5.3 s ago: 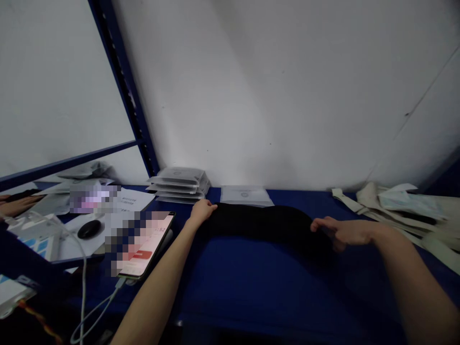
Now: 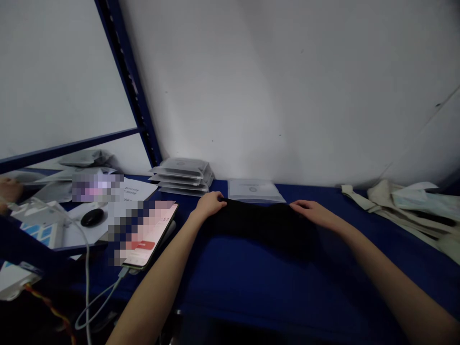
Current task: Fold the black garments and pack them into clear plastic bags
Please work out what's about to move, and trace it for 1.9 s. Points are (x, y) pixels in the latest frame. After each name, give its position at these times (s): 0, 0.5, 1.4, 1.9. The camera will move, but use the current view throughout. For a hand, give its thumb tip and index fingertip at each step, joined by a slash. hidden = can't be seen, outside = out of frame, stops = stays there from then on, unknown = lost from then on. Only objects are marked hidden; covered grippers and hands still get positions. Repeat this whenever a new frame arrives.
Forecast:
right hand: (289, 205)/(289, 211) (287, 209)/(288, 217) (285, 211)/(284, 212) (275, 207)/(282, 210)

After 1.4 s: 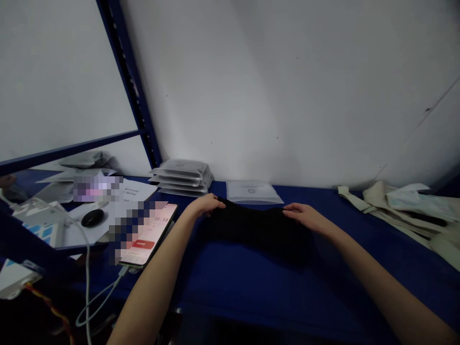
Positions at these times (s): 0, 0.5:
right hand: (282, 211)/(281, 213) (272, 207)/(279, 210)

